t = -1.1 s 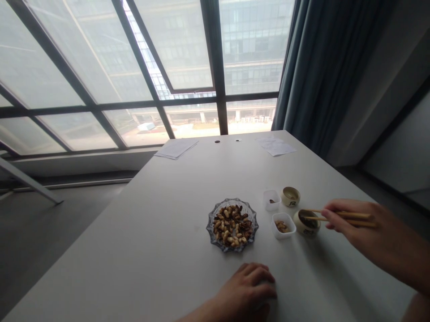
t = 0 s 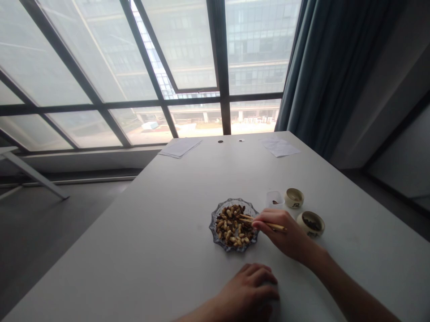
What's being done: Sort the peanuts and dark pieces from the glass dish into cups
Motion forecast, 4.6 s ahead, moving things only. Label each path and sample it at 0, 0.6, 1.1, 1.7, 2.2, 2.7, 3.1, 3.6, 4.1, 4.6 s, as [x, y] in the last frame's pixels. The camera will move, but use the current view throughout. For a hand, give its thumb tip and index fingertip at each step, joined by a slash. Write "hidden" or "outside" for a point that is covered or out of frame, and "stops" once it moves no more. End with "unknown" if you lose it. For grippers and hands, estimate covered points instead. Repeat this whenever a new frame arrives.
pair of wooden chopsticks: [263, 224] [306, 212] [320, 215] [271, 224] [268, 222] [270, 223] [270, 222] [339, 196] [320, 195] [269, 219]
right hand: [251, 222]/[254, 231] [293, 203]/[291, 218] [304, 203]/[309, 221] [258, 220]/[265, 235] [255, 219]/[260, 232] [256, 215]/[264, 235] [256, 214]/[265, 235] [326, 183]/[322, 195] [308, 183]/[303, 193] [259, 211]/[267, 230]

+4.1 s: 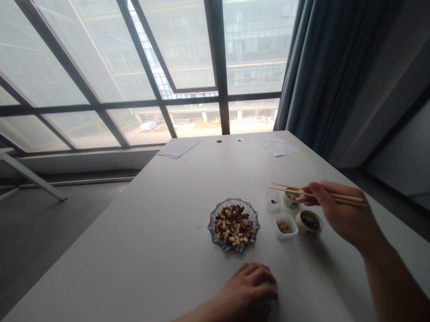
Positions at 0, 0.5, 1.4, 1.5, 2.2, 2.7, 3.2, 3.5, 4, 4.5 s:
pair of wooden chopsticks: [317, 194] [267, 218] [264, 220] [265, 221] [279, 216] [273, 214] [272, 216] [273, 216] [311, 197] [271, 217]
right hand: [306, 182]/[301, 192] [257, 210]/[265, 230] [254, 212]/[263, 233] [255, 211]/[265, 233] [270, 204]/[270, 226] [263, 203]/[268, 224] [262, 207]/[268, 225] [262, 205]/[267, 225] [302, 184]/[299, 197] [260, 209]/[268, 230]

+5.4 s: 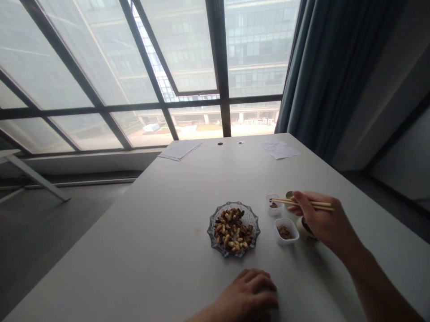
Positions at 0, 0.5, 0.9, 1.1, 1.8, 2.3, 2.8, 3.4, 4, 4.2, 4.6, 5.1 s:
pair of wooden chopsticks: [302, 203] [273, 223] [267, 224] [274, 221] [270, 222] [310, 208] [296, 212] [267, 227] [263, 229] [265, 227] [263, 227] [305, 210]
brown nut piece: hidden hidden hidden hidden [246, 225] [265, 201] hidden hidden hidden hidden hidden hidden
brown nut piece: hidden hidden hidden hidden hidden hidden hidden hidden hidden hidden [237, 224] [260, 201]
right hand: [291, 192]/[290, 206] [262, 214]/[266, 233] [259, 211]/[262, 231] [264, 209]/[266, 229] [261, 210]/[263, 229] [300, 192]/[294, 205] [285, 199]/[284, 216] [255, 224]/[261, 238] [255, 227]/[260, 242] [256, 225]/[261, 238] [254, 224]/[257, 240] [294, 198]/[288, 210]

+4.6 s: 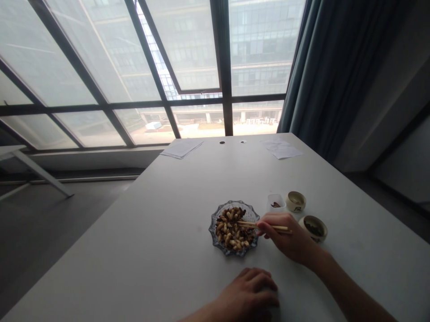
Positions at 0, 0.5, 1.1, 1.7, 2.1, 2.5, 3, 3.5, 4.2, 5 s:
pair of wooden chopsticks: [265, 226] [308, 210] [281, 224] [264, 228] [333, 216] [332, 219] [271, 219] [266, 220] [316, 204] [267, 222]
brown nut piece: [239, 223] [262, 200] hidden hidden hidden hidden hidden hidden hidden hidden
small dark piece: hidden hidden hidden [235, 226] [276, 209] hidden hidden hidden hidden hidden
right hand: [256, 223]/[258, 239] [297, 198]/[291, 210] [271, 221]/[272, 236] [257, 216]/[259, 237] [315, 199]/[312, 210] [310, 204]/[308, 216] [261, 213]/[265, 229] [260, 210]/[261, 228] [308, 187]/[301, 198] [259, 216]/[265, 232]

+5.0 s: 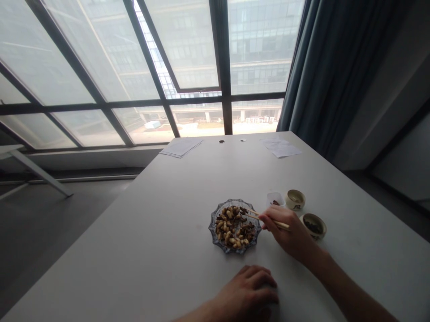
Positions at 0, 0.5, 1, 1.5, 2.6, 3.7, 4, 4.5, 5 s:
pair of wooden chopsticks: [267, 220] [276, 220] [311, 201] [269, 221] [315, 202] [269, 221] [268, 224] [271, 223] [273, 224]
small dark piece: hidden [248, 207] [275, 196] hidden hidden hidden hidden hidden hidden
right hand: [259, 214]/[264, 230] [269, 210]/[270, 229] [300, 191]/[304, 211] [259, 214]/[259, 230] [307, 187]/[302, 200] [260, 215]/[263, 232] [258, 219]/[263, 233] [262, 217]/[269, 234] [261, 220]/[268, 234]

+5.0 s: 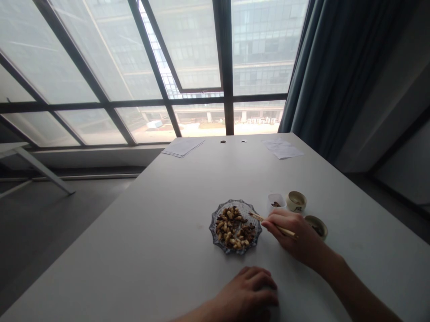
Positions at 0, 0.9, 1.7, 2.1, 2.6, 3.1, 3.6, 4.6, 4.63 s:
pair of wooden chopsticks: [273, 225] [319, 210] [269, 218] [270, 220] [320, 199] [288, 209] [267, 219] [334, 222] [328, 221]
small dark piece: [251, 213] [279, 195] hidden hidden hidden hidden hidden hidden hidden
small dark piece: hidden hidden hidden [244, 218] [276, 191] hidden hidden hidden hidden
right hand: [262, 221]/[268, 235] [305, 200]/[307, 216] [264, 207]/[263, 224] [265, 206]/[264, 225] [315, 181]/[307, 196] [282, 199]/[277, 211] [260, 215]/[258, 226] [312, 206]/[308, 220] [308, 206]/[303, 220]

